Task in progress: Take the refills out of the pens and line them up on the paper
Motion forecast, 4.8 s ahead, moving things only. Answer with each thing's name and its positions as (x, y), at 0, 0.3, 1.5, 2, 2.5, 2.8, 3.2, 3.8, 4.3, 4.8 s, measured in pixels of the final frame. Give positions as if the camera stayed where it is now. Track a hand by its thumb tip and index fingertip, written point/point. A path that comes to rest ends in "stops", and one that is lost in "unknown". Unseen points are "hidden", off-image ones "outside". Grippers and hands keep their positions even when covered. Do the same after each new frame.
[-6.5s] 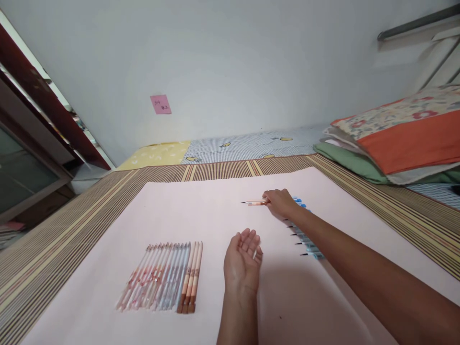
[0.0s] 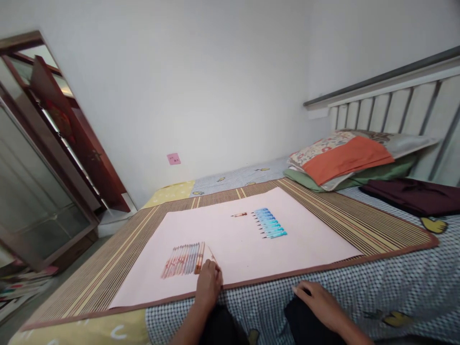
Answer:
peach pen with brown end: (217, 261) (221, 262) (236, 225) (237, 224) (237, 223) (237, 222) (238, 223) (240, 224) (242, 227) (244, 225)
right hand: (292, 285)/(298, 299) (291, 285)/(297, 299) (237, 220)/(237, 226) (239, 219)/(237, 223) (235, 219)/(236, 228) (236, 218)/(238, 230) (234, 219)/(238, 229) (236, 219)/(243, 232) (232, 223)/(239, 234) (236, 222)/(242, 232)

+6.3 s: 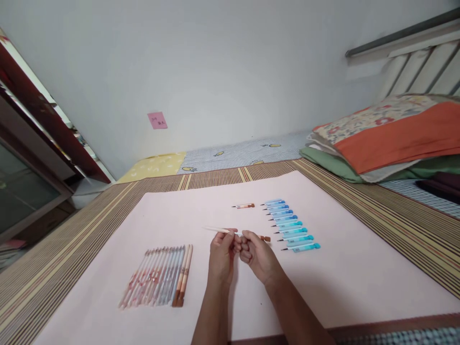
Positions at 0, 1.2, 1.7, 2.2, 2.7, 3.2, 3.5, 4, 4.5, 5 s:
peach pen with brown end: (257, 239) (236, 243) (229, 249) (234, 252) (237, 253) (238, 253) (240, 254) (254, 264) (248, 258) (242, 255)
white pen refill: (224, 229) (225, 229) (230, 232) (233, 234) (239, 232) (242, 234) (242, 236) (259, 246) (262, 240) (252, 234)
pale pink pen tip section: (213, 229) (210, 234) (212, 233) (216, 237) (219, 238) (220, 238) (221, 239) (236, 239) (242, 216) (241, 211)
left hand: (235, 228)/(236, 230) (218, 224)/(224, 228) (222, 224)/(229, 230) (225, 223)/(233, 231) (227, 224)/(236, 229) (228, 224)/(238, 228) (231, 224)/(242, 230) (250, 232)/(259, 248) (247, 235)/(252, 235) (240, 233)/(244, 232)
right hand: (241, 230)/(245, 242) (228, 238)/(227, 253) (227, 238)/(225, 259) (243, 228)/(248, 228) (249, 225)/(252, 230) (254, 224)/(257, 232) (253, 227)/(256, 232) (238, 238)/(245, 240) (247, 216)/(246, 219) (245, 209)/(245, 211)

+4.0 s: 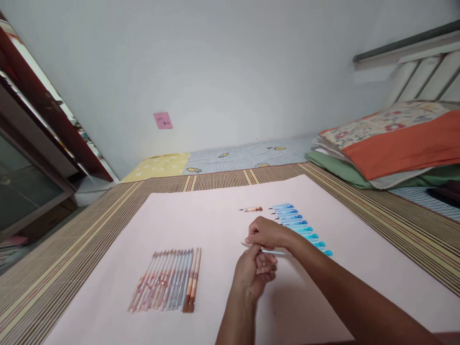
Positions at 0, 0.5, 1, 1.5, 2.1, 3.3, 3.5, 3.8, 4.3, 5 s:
peach pen with brown end: (266, 269) (260, 263) (254, 260) (253, 260) (252, 259) (245, 257) (245, 257) (246, 258) (246, 257) (244, 249)
white pen refill: (270, 251) (273, 245) (263, 239) (262, 239) (260, 239) (253, 219) (251, 218) (249, 215) stops
pale pink pen tip section: (247, 243) (250, 220) (249, 214) (248, 213) (247, 213) hidden hidden hidden hidden hidden
left hand: (261, 237)/(270, 254) (258, 239)/(263, 239) (250, 237)/(254, 236) (249, 236)/(253, 235) (249, 235)/(251, 235) (237, 234)/(241, 234) (238, 235)/(241, 233) (239, 235)/(242, 233) (239, 235)/(243, 233) (229, 231)/(238, 232)
right hand: (248, 243)/(256, 245) (255, 219)/(254, 222) (253, 212)/(252, 214) (253, 210)/(253, 213) (254, 210)/(252, 213) (263, 219)/(260, 222) (259, 215)/(257, 218) (257, 212)/(256, 216) (259, 211)/(258, 214) (254, 218)/(251, 221)

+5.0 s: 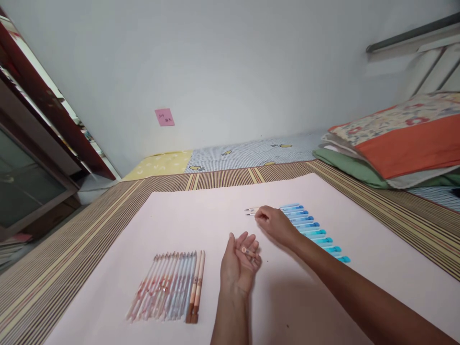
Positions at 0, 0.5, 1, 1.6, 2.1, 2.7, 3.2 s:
peach pen with brown end: (251, 253) (247, 253) (262, 218) stops
right hand: (261, 219)/(258, 223) (246, 250)/(245, 256) (264, 214)/(263, 218) (265, 213)/(262, 215) (264, 212)/(261, 215) (285, 206)/(281, 206) (272, 212)/(274, 210)

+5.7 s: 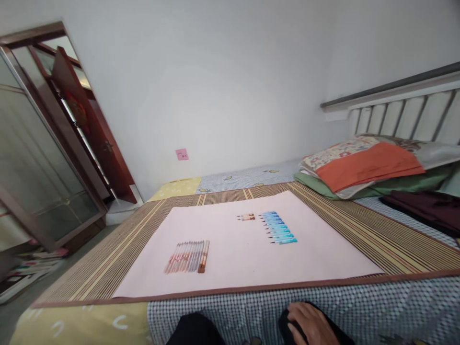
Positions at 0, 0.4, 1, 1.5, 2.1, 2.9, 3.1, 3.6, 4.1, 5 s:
peach pen with brown end: (206, 257) (206, 257) (206, 258) (214, 265) (226, 279) (249, 249) (250, 224) (245, 228) (247, 228) (249, 230)

